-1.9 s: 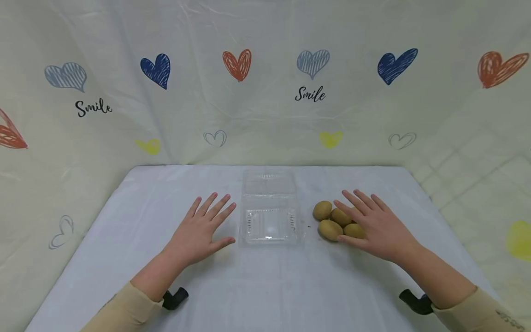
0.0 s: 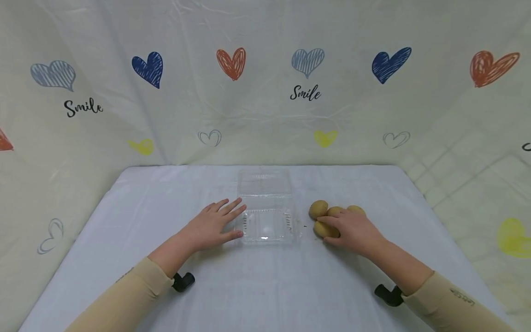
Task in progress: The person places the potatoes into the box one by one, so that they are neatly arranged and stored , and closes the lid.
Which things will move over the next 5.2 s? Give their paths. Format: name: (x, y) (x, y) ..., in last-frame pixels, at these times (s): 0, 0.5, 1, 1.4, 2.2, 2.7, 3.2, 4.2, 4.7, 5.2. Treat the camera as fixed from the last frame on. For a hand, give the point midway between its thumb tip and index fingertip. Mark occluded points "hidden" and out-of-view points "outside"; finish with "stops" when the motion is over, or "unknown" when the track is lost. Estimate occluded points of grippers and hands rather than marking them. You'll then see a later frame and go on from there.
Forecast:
oblong yellow-brown potato: (326, 229) (327, 224) (310, 212) (283, 212) (266, 228) (266, 230) (256, 232) stops
right hand: (330, 232) (333, 230) (314, 215) (287, 215) (270, 230) (276, 230) (265, 231) (273, 219) (303, 208) (326, 206)

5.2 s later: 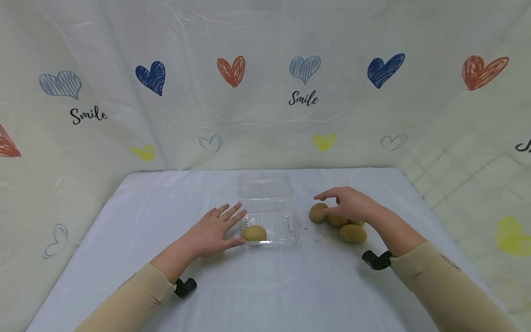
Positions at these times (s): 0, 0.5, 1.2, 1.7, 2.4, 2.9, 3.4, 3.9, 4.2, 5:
small brown potato: (319, 212) (319, 212) (318, 212) (318, 204) (295, 204) (276, 215) (270, 221) (267, 218) (267, 218) (256, 215)
right hand: (325, 208) (324, 209) (323, 213) (323, 207) (301, 207) (281, 219) (276, 222) (276, 219) (276, 217) (262, 218)

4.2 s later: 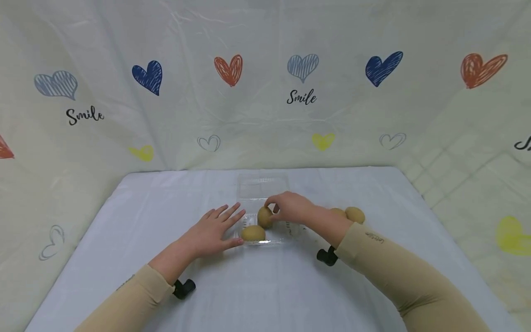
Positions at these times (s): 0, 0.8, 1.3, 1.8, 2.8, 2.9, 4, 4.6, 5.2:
small brown potato: (265, 218) (254, 215) (248, 216) stops
small brown potato: (337, 213) (337, 213) (337, 213) (337, 213) (337, 213) (337, 213) (337, 218) (335, 216) (322, 205)
right hand: (274, 217) (261, 217) (255, 216) (261, 212) (315, 209) (326, 211) (340, 218) (338, 216) (325, 207)

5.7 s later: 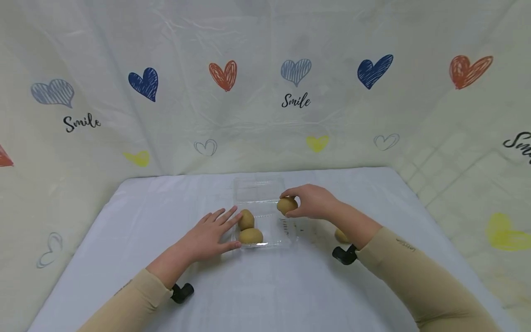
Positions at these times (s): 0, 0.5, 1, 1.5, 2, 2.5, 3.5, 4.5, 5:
small brown potato: (287, 206) (273, 217) (270, 225) (271, 226) (269, 224) (265, 218) stops
right hand: (291, 209) (276, 221) (275, 227) (276, 227) (277, 224) (270, 220) (274, 210) (338, 210) (353, 213)

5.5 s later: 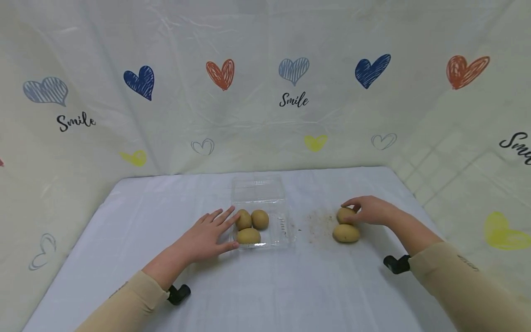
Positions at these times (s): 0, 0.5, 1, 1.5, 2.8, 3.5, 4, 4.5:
round brown potato: (346, 216) (343, 211) (337, 204) (301, 202) (278, 216) stops
right hand: (350, 215) (347, 210) (340, 205) (304, 204) (283, 219) (287, 218) (293, 212) (313, 214)

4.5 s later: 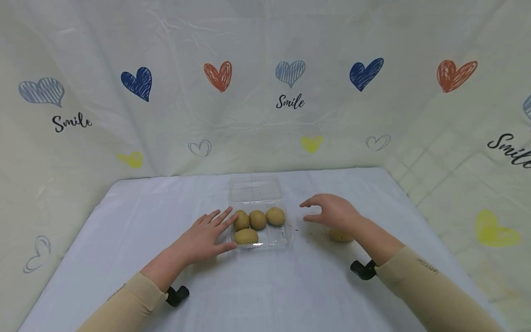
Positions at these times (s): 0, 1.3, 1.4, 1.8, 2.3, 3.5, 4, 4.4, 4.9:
oblong yellow-brown potato: (340, 235) (342, 233) (342, 233) (339, 232) (321, 220) (272, 230) stops
right hand: (310, 214) (348, 235) (347, 236) (344, 233) (326, 222) (278, 233) (278, 238) (280, 235) (281, 229)

